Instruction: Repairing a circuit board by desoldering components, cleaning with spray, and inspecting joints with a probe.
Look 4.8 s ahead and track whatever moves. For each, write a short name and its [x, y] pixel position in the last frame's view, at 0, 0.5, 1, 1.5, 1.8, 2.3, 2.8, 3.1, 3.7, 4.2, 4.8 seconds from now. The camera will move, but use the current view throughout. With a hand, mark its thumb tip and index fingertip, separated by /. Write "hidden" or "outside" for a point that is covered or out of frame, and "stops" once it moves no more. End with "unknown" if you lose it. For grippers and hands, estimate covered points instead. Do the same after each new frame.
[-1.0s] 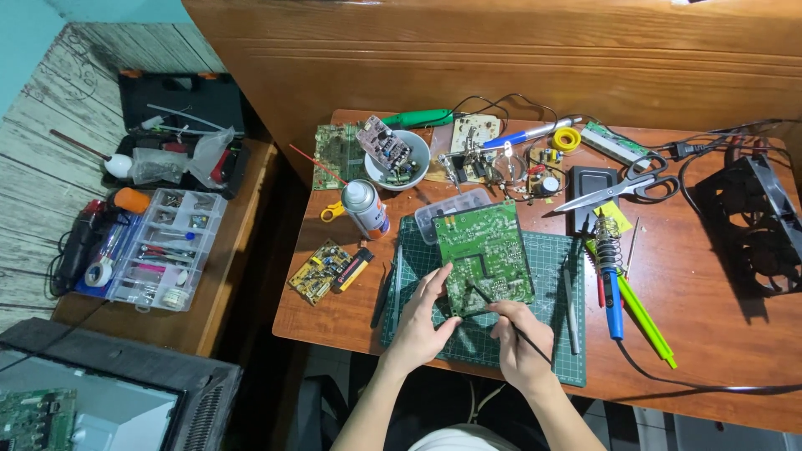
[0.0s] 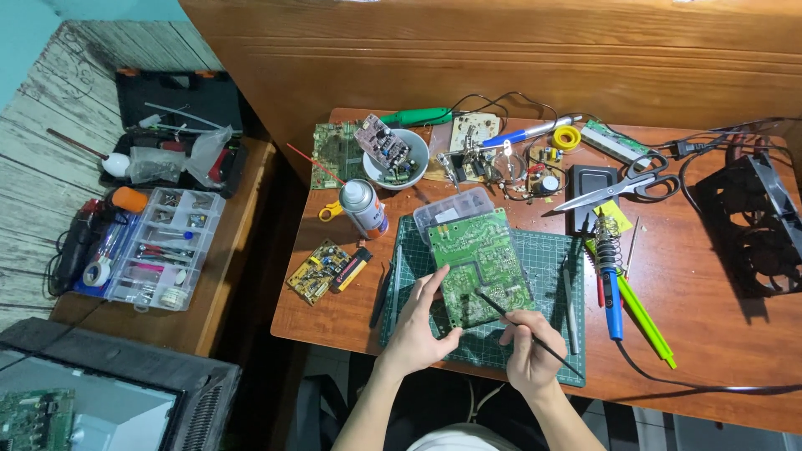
thin black brush: [528, 333] [520, 333] [519, 334] [515, 332] [516, 336] [505, 335] [514, 332] [508, 333] [505, 344] [501, 345] [508, 344]
right hand: [522, 328]/[506, 318] [513, 326]/[497, 321] [511, 329]/[497, 321] [504, 326]/[492, 320] [506, 331]/[492, 330] [497, 327]/[486, 323] [508, 322]/[496, 320] [505, 326]/[491, 323] [498, 344]/[488, 333] [496, 349]/[485, 335] [502, 351]/[490, 335]

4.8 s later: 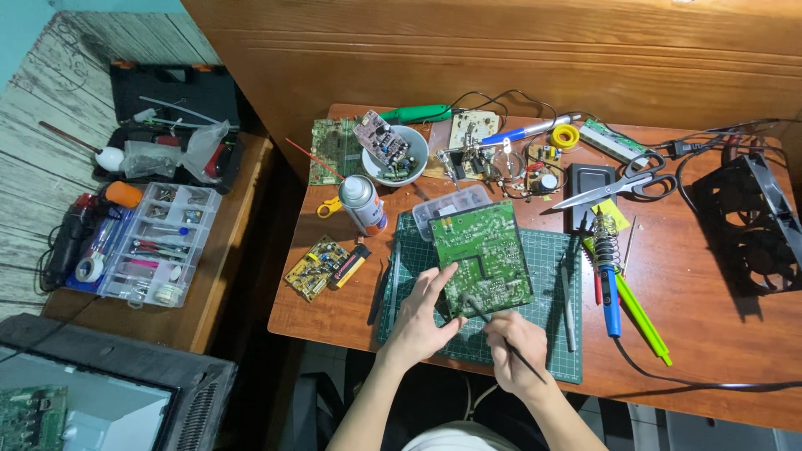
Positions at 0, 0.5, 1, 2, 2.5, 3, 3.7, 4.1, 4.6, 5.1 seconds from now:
thin black brush: [506, 341] [511, 344] [503, 338] [516, 337] [511, 326] [528, 335] [502, 338] [503, 337] [511, 339] [504, 337]
right hand: [501, 348]/[488, 331] [506, 342]/[491, 341] [500, 337]/[484, 330] [508, 330]/[494, 332] [509, 324]/[494, 321] [519, 327]/[505, 334] [494, 333]/[484, 335] stops

